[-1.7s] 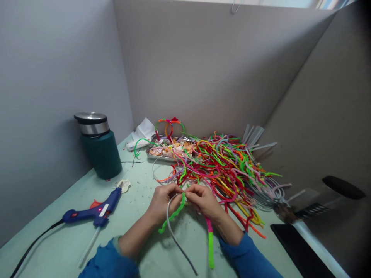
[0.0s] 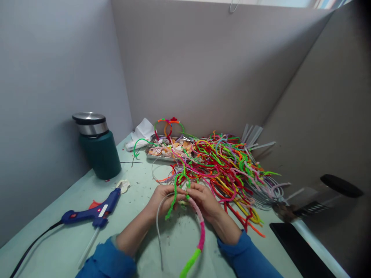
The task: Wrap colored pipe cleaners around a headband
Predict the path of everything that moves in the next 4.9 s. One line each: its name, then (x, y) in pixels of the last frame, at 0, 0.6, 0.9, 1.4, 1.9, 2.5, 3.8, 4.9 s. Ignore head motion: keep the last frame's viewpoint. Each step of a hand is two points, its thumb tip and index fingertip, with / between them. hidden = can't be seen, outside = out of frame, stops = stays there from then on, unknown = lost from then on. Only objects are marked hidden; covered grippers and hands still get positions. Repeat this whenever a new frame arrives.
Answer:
green pipe cleaner: (176, 188) (170, 182) (159, 180) (149, 193) (172, 214) (170, 216) (163, 191) (157, 184)
left hand: (188, 196)/(187, 196) (183, 194)/(188, 193) (181, 191)/(186, 191) (182, 189)/(180, 195) (182, 185)/(181, 197) (181, 196)/(181, 198) (181, 189)/(180, 200) (182, 193)/(183, 191)
right hand: (187, 191)/(189, 194) (187, 188)/(185, 197) (187, 188)/(188, 194) (185, 188)/(183, 188) (188, 189)/(183, 188) (186, 192)/(181, 193) (184, 196)/(179, 197) (185, 191)/(184, 194)

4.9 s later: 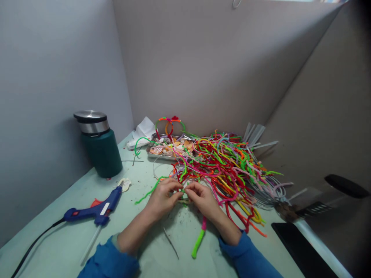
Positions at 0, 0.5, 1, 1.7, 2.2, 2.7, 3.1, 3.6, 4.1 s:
green pipe cleaner: (158, 183) (147, 199) (174, 212) (173, 210) (164, 193) (161, 194) (167, 189) (156, 188) (174, 208)
left hand: (183, 192)/(185, 190) (181, 192)/(183, 194) (186, 195)/(182, 201) (180, 194)/(182, 196) (183, 191)/(180, 201) (180, 183)/(179, 197) (181, 192)/(186, 188) (180, 190)/(185, 190) (185, 190)/(179, 199)

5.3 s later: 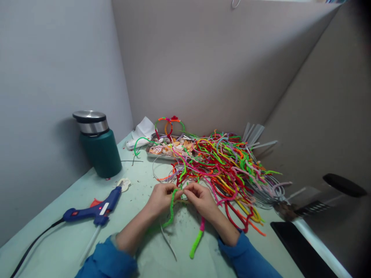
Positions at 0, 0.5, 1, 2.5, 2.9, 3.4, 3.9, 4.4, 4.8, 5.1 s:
green pipe cleaner: (172, 210) (167, 201) (163, 191) (143, 207) (169, 217) (173, 213) (172, 206) (167, 197) (167, 193) (165, 189)
left hand: (183, 192)/(180, 199) (181, 189)/(179, 201) (176, 178)/(178, 196) (182, 189)/(182, 194) (185, 196)/(182, 200) (178, 194)/(181, 193) (182, 193)/(180, 198) (182, 189)/(181, 200) (178, 181)/(179, 198) (176, 178)/(174, 190)

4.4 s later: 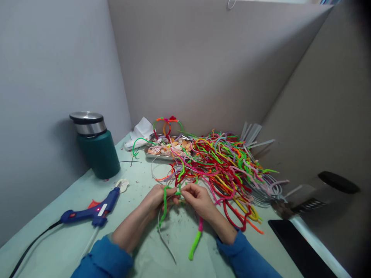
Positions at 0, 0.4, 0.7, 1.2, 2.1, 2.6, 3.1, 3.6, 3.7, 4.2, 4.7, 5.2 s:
green pipe cleaner: (165, 197) (165, 193) (163, 189) (158, 180) (162, 173) (163, 177) (177, 191) (165, 227) (163, 227) (168, 220) (169, 206) (164, 199)
left hand: (180, 188)/(179, 200) (176, 181)/(178, 198) (175, 178)/(173, 190) (164, 172)/(165, 181) (177, 191)/(182, 187) (176, 191)/(179, 189) (177, 191)/(176, 196) (184, 194)/(178, 199) (183, 195)/(179, 198) (179, 195)/(178, 195) (181, 193)/(176, 196) (180, 190)/(171, 199)
right hand: (182, 192)/(182, 195) (182, 192)/(182, 195) (183, 190)/(183, 193) (182, 193)/(184, 197) (185, 185)/(188, 191) (184, 186)/(187, 191) (183, 190)/(179, 189) (183, 191)/(179, 192) (183, 191)/(178, 190) (184, 191)/(179, 190) (183, 192)/(180, 193) (181, 195)/(177, 196)

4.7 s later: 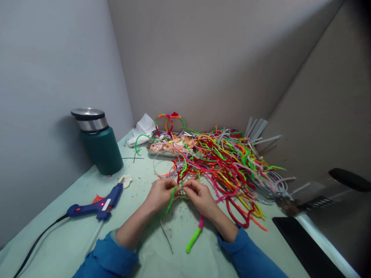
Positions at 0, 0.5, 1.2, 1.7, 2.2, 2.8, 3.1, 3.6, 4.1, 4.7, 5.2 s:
green pipe cleaner: (171, 202) (166, 195) (159, 178) (162, 176) (158, 181) (175, 203) (175, 201) (173, 198) (167, 194) (162, 179) (165, 176)
left hand: (183, 189)/(178, 192) (182, 186)/(173, 195) (178, 177)/(174, 189) (179, 187)/(182, 186) (179, 187)/(183, 189) (184, 191)/(181, 196) (179, 193)/(180, 193) (182, 189)/(183, 192) (180, 187)/(174, 197) (175, 176)/(177, 193) (181, 184)/(178, 188)

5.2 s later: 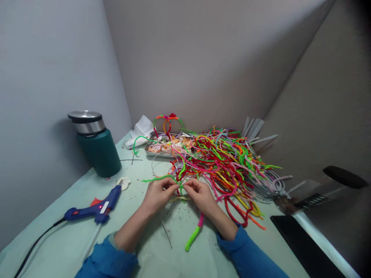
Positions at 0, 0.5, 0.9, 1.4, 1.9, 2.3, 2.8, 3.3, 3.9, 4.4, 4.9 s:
green pipe cleaner: (163, 178) (163, 176) (163, 178) (179, 188) (166, 214) (174, 202) (173, 198) (166, 194) (162, 180) (165, 177) (180, 186)
left hand: (179, 185)/(177, 189) (177, 188)/(181, 188) (178, 187)/(181, 186) (178, 187)/(177, 193) (181, 189)/(176, 197) (179, 194)/(180, 194) (180, 189)/(179, 191) (179, 186)/(176, 197) (177, 179)/(176, 195) (178, 187)/(182, 182) (177, 187)/(182, 186)

